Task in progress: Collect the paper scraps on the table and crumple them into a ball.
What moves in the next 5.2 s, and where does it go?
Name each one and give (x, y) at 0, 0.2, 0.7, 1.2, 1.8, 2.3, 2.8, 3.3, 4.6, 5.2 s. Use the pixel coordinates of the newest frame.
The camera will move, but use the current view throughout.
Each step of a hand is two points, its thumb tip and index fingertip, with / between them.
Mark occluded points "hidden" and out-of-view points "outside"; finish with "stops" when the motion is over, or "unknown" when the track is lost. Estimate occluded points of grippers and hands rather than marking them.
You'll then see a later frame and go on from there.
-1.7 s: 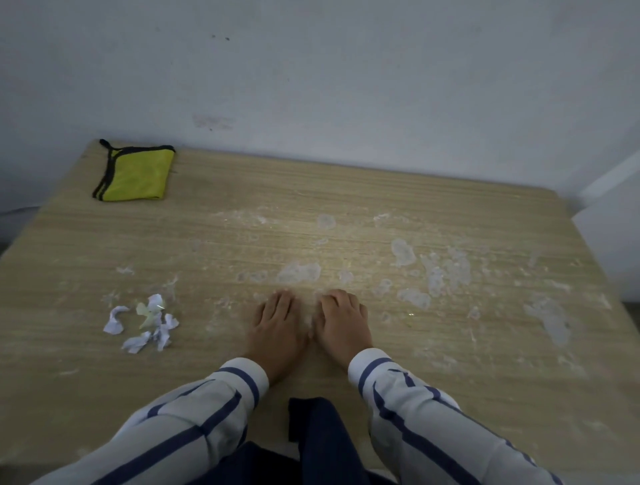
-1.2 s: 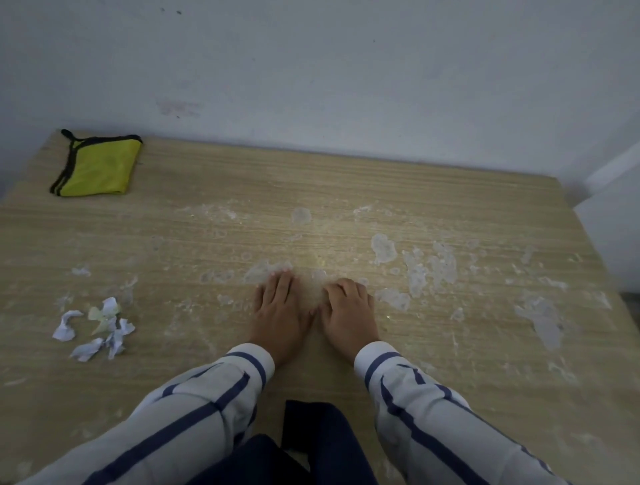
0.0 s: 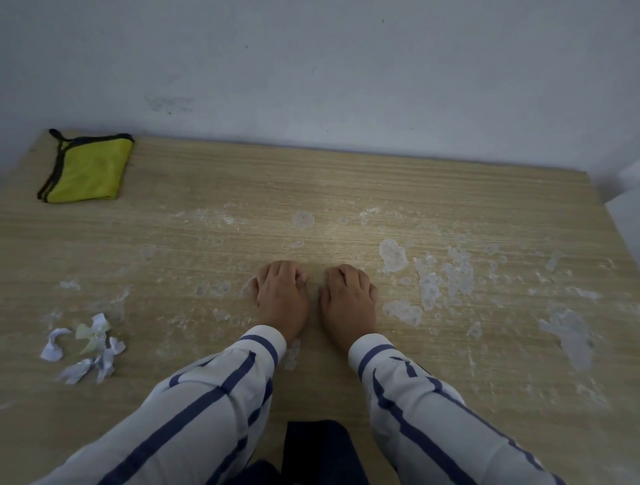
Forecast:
left hand: (299, 274)/(299, 278) (300, 276)/(300, 280) (279, 278)/(279, 279) (173, 288)/(174, 292) (49, 330)/(57, 342) (39, 338)/(47, 328) (76, 357)/(65, 365) (84, 347)/(99, 339) (181, 337)/(192, 300) (289, 345)/(276, 301)
right hand: (325, 287)/(330, 275) (321, 288)/(326, 274) (286, 289)/(281, 282) (183, 301)/(188, 300) (53, 328)/(68, 318) (118, 339)/(124, 347) (97, 347)/(91, 363) (91, 344)/(88, 342) (218, 328)/(224, 314) (312, 339)/(318, 319)

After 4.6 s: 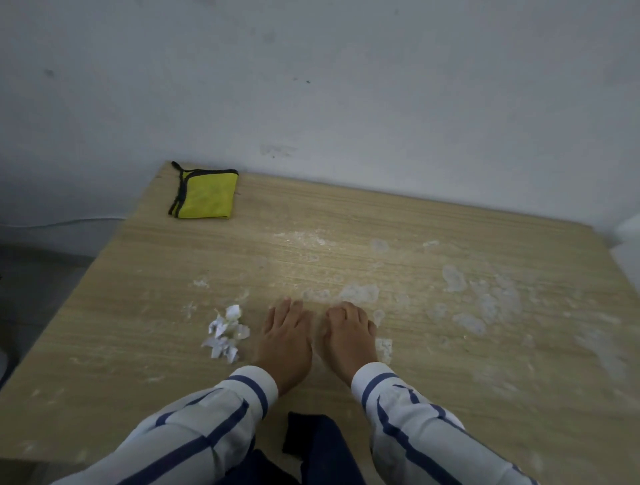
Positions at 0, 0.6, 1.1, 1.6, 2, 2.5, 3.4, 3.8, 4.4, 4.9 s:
left hand: (305, 328)/(308, 299) (392, 339)/(368, 307) (443, 343)/(414, 311) (455, 342)/(427, 312) (458, 342)/(430, 312) (456, 330)/(455, 331) (380, 313)/(385, 321) (281, 309)/(286, 314) (207, 334)/(215, 325) (213, 337)/(222, 341)
right hand: (330, 323)/(327, 314) (407, 336)/(401, 324) (458, 344)/(453, 334) (477, 349)/(466, 347) (476, 340)/(469, 347) (466, 336)/(462, 345) (384, 317)/(381, 311) (286, 312)/(282, 316) (228, 329)/(223, 332) (230, 328)/(231, 327)

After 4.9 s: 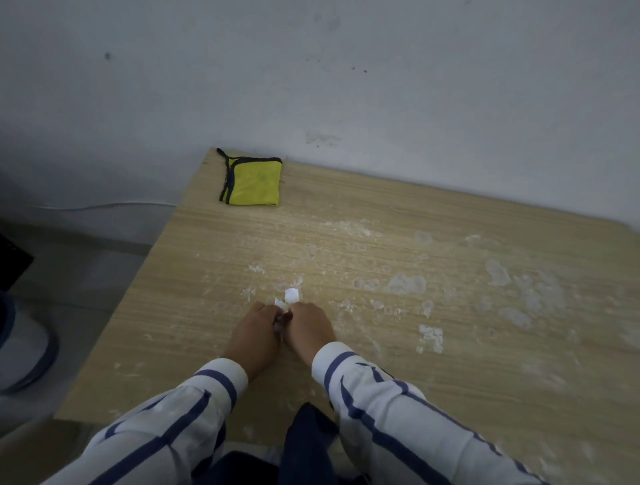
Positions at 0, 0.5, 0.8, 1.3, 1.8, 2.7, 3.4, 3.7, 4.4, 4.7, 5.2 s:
left hand: (276, 320)/(283, 324) (281, 316)/(277, 298) (285, 311)/(292, 308) (279, 307)/(289, 315) (277, 315)/(291, 317) (277, 309)/(285, 309) (270, 315)/(280, 304) (286, 306)/(296, 310) (285, 301)/(288, 305) (292, 299)/(305, 299) (341, 285)/(353, 285)
right hand: (292, 312)/(289, 312) (285, 338)/(297, 291) (288, 336)/(281, 305) (293, 315)/(291, 320) (293, 314)/(286, 321) (279, 325)/(268, 299) (295, 309)/(286, 309) (284, 313)/(279, 315) (288, 304)/(282, 302) (293, 307)/(285, 295) (337, 297)/(331, 293)

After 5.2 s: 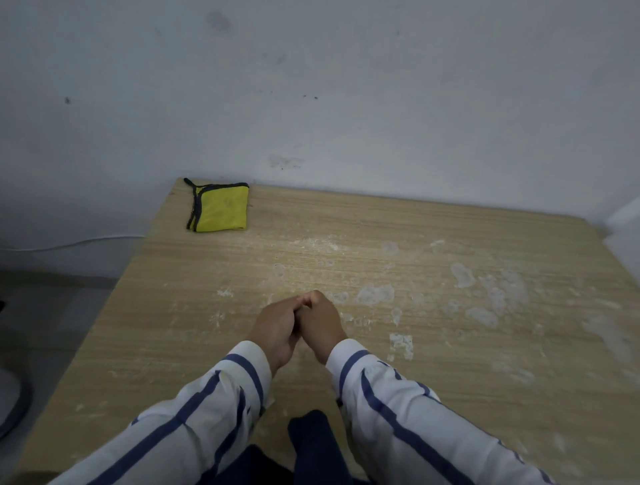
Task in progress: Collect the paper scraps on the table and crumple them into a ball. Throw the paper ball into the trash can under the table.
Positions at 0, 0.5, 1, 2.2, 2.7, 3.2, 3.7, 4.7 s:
white paper scraps: hidden hidden hidden hidden hidden (607, 392) (592, 388) (587, 400)
left hand: (304, 301)/(316, 301) (411, 314)/(426, 322) (522, 330)/(536, 347) outside outside outside stops
right hand: (301, 314)/(293, 310) (408, 323)/(410, 322) (515, 336)/(522, 341) outside outside (603, 396)/(600, 393) (590, 381)/(589, 385) (595, 381)/(590, 378)

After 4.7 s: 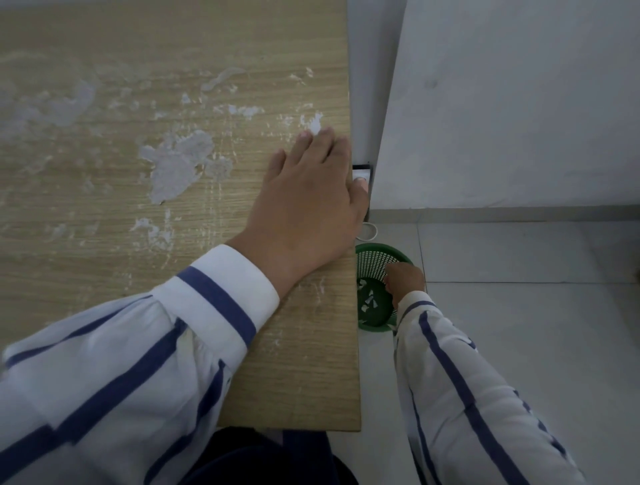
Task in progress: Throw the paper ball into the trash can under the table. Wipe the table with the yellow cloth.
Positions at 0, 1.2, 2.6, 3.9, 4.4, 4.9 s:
left hand: (360, 175)/(343, 127) outside outside outside outside outside
right hand: (384, 274)/(386, 271) outside/(118, 15) outside outside outside outside

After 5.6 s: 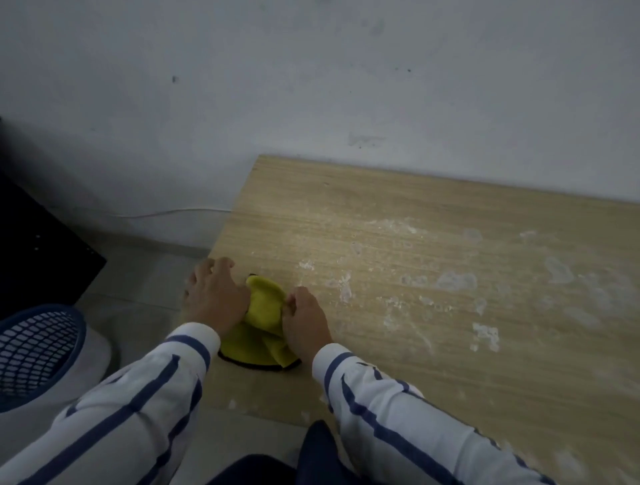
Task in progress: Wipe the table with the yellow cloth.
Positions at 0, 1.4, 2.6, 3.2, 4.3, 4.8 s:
yellow cloth with black trim: (260, 326) (293, 302) (324, 307) (358, 320) (382, 303) (397, 287)
left hand: (245, 284)/(234, 266) (311, 303)/(295, 274) (335, 304)/(320, 274) (306, 297)/(298, 276) (329, 295)/(312, 273) (334, 286)/(319, 265)
right hand: (289, 304)/(286, 307) (338, 334)/(341, 323) (397, 321)/(398, 300) (327, 319)/(328, 294) (373, 303)/(371, 280) (390, 290)/(388, 270)

